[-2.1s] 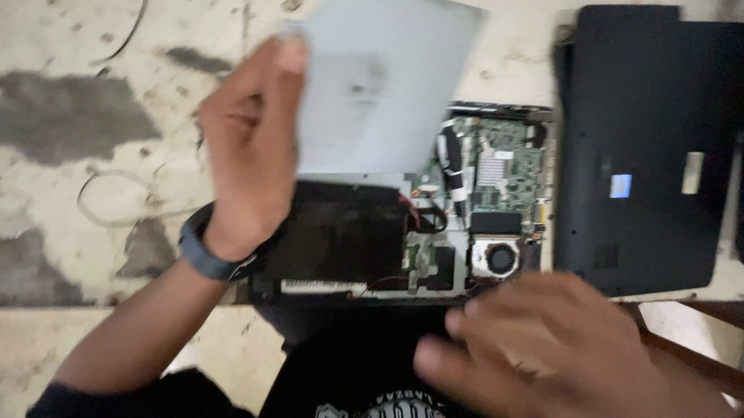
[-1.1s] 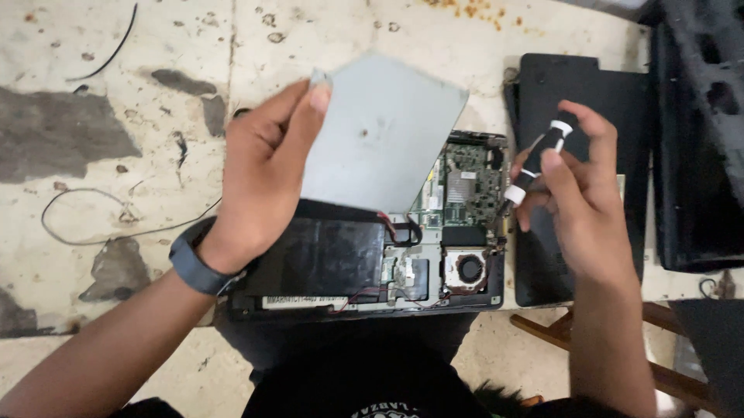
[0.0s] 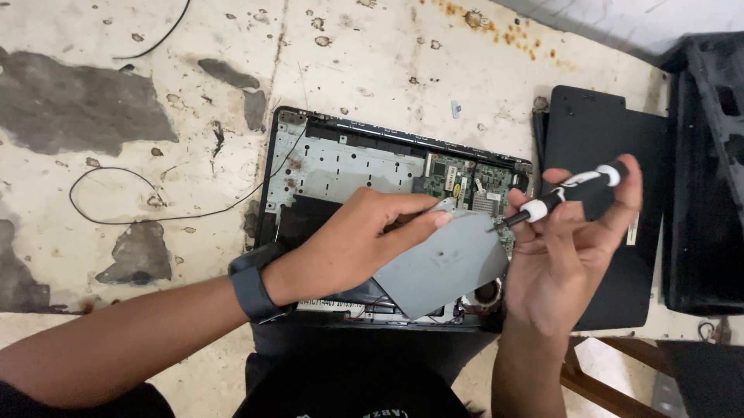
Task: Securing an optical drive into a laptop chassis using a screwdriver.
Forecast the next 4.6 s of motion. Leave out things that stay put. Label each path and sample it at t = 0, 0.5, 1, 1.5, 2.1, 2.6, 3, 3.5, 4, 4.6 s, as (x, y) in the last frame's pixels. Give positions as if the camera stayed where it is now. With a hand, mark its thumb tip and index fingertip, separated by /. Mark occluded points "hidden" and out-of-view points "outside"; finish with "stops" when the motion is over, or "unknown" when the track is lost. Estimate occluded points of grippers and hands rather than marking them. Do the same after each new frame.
silver optical drive: (444, 261) (435, 258) stops
black and white screwdriver: (566, 193) (551, 189) (548, 188) (551, 192) (557, 199) (549, 256) (536, 277) (560, 236) (564, 215) (559, 216)
left hand: (446, 216)/(399, 236) (442, 215)/(406, 240) (442, 217)/(411, 241) (442, 217)/(413, 242) (442, 216)/(409, 241) (440, 215)/(412, 240) (438, 215)/(410, 243) (442, 216)/(401, 238) (439, 221)/(431, 237) (440, 223)/(439, 232)
right hand: (558, 207)/(627, 166) (547, 197)/(631, 173) (547, 196)/(629, 176) (541, 198)/(633, 183) (544, 204)/(642, 194) (527, 240)/(642, 313) (575, 302)/(566, 279) (546, 241)/(674, 262) (562, 212)/(666, 216) (560, 209)/(663, 220)

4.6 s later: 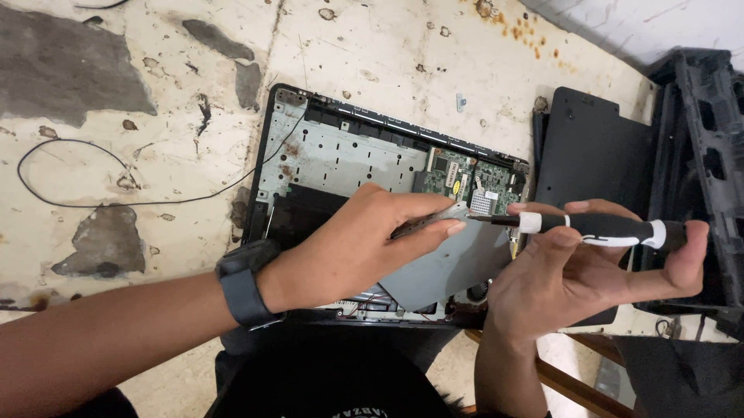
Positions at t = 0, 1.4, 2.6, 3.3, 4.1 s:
black and white screwdriver: (587, 228) (584, 226) (590, 243) (586, 252) (585, 248)
left hand: (457, 227)/(449, 234) (454, 228)/(459, 228) (452, 228)/(451, 226) (454, 226)/(430, 244) (453, 226)/(425, 244)
right hand: (579, 218)/(684, 236) (576, 219)/(676, 230) (576, 239)/(692, 265) (565, 252)/(680, 284) (563, 247)/(682, 279)

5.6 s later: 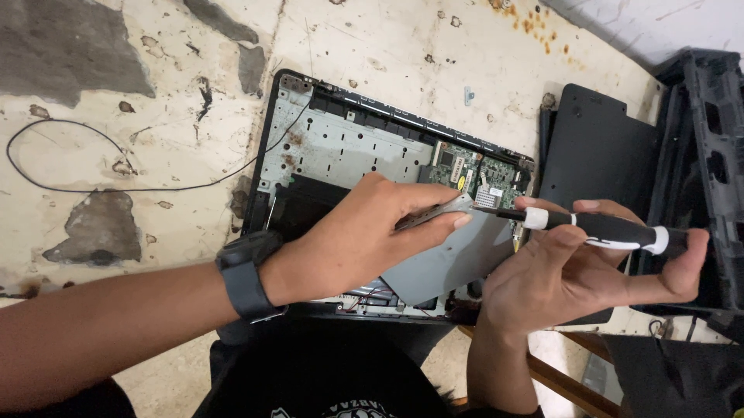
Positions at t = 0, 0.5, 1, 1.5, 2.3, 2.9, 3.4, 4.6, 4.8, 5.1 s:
black and white screwdriver: (589, 228) (576, 286) (570, 273) (563, 268) (574, 273) (560, 264) (563, 268) (566, 270) (565, 272) (573, 279)
left hand: (463, 220)/(429, 238) (463, 222)/(449, 233) (460, 215)/(458, 215) (462, 212)/(420, 230) (464, 216)/(432, 233) (460, 212)/(422, 231) (462, 209)/(425, 228) (461, 210)/(446, 222) (460, 212)/(436, 228) (465, 216)/(438, 230)
right hand: (580, 219)/(686, 245) (547, 260)/(680, 362) (555, 281)/(598, 299) (522, 256)/(668, 353) (537, 249)/(679, 348) (534, 269)/(670, 338) (536, 238)/(674, 334) (532, 260)/(679, 352) (529, 242)/(682, 358) (528, 247)/(683, 374)

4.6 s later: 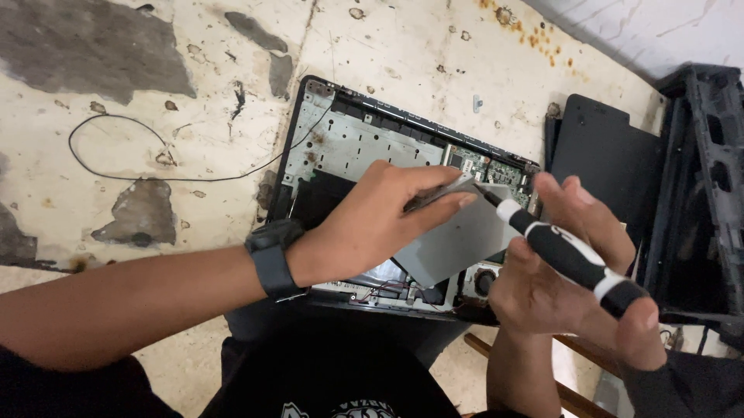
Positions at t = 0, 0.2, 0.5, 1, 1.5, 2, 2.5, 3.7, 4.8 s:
silver optical drive: (455, 235) (453, 235) (455, 234) (454, 235) (450, 239) (461, 224) (474, 217) (438, 218) (438, 215)
black and white screwdriver: (560, 250) (559, 253) (566, 258) (563, 259) (560, 272) (592, 309) (643, 286) (556, 71) (524, 69)
left hand: (467, 201)/(454, 215) (466, 204)/(444, 219) (471, 206)/(446, 220) (471, 206)/(477, 201) (472, 212)/(481, 186) (467, 198)/(475, 190) (478, 188)/(466, 194) (450, 175)/(418, 179) (450, 176)/(419, 177)
right hand: (532, 245)/(654, 310) (529, 231)/(657, 316) (528, 235)/(658, 329) (531, 236)/(568, 228) (524, 237)/(528, 231) (595, 314)/(598, 267) (666, 302)/(676, 301) (534, 76)/(608, 54) (501, 77)/(568, 56)

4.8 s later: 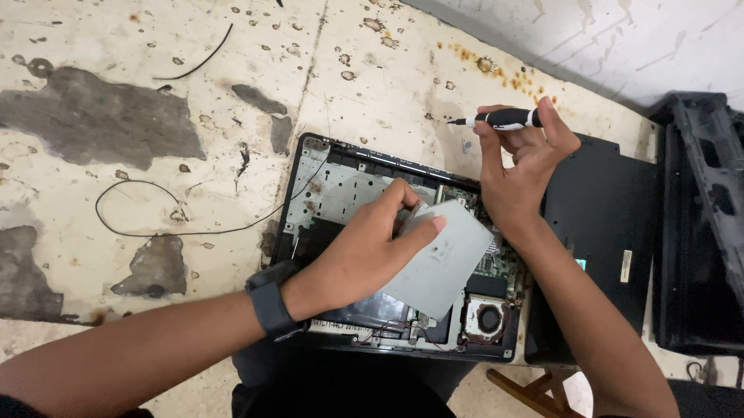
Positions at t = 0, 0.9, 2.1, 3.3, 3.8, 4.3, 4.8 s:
black and white screwdriver: (502, 120) (501, 122) (537, 148) (536, 174) (676, 349) (652, 354) (628, 347)
left hand: (441, 220)/(414, 221) (442, 222)/(414, 219) (422, 254)/(387, 214) (482, 223)/(480, 217) (485, 153)/(468, 148) (474, 137)/(471, 116) outside
right hand: (484, 126)/(538, 109) (481, 127)/(535, 111) (544, 146)/(571, 129) (545, 181)/(567, 146) (676, 352)/(736, 347) (659, 362)/(701, 354) (637, 353)/(680, 343)

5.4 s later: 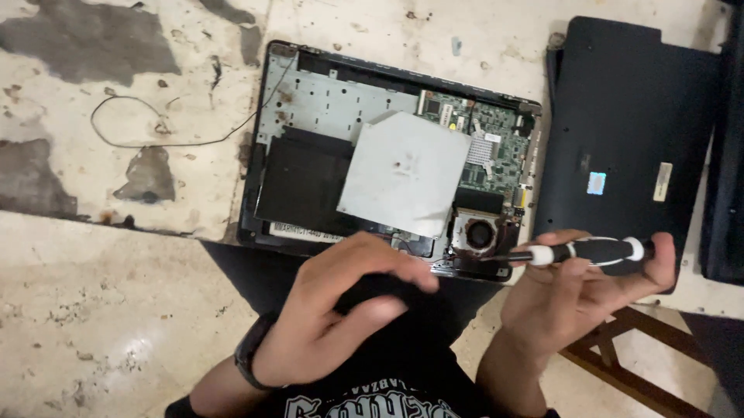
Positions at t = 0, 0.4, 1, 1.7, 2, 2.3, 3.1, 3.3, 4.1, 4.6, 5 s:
black and white screwdriver: (581, 252) (571, 264) (594, 298) (556, 256) (529, 244) (515, 242) (503, 251) (487, 249) (469, 240) (471, 243) (479, 241)
left hand: (383, 309)/(422, 279) (469, 286)/(465, 256) (469, 268)/(467, 259) (426, 254)/(474, 195) (432, 237)/(469, 195) (432, 236)/(467, 197) (437, 230)/(460, 191) (436, 233)/(461, 196) (427, 244)/(460, 203) stops
right hand: (578, 256)/(659, 244) (569, 265)/(660, 260) (550, 296)/(682, 320) (521, 250)/(622, 254) (499, 248)/(580, 241) (489, 247)/(560, 240) (501, 260)/(499, 239) (475, 257)/(536, 260) (468, 247)/(505, 245) (458, 271)/(490, 248) (456, 254)/(521, 248)

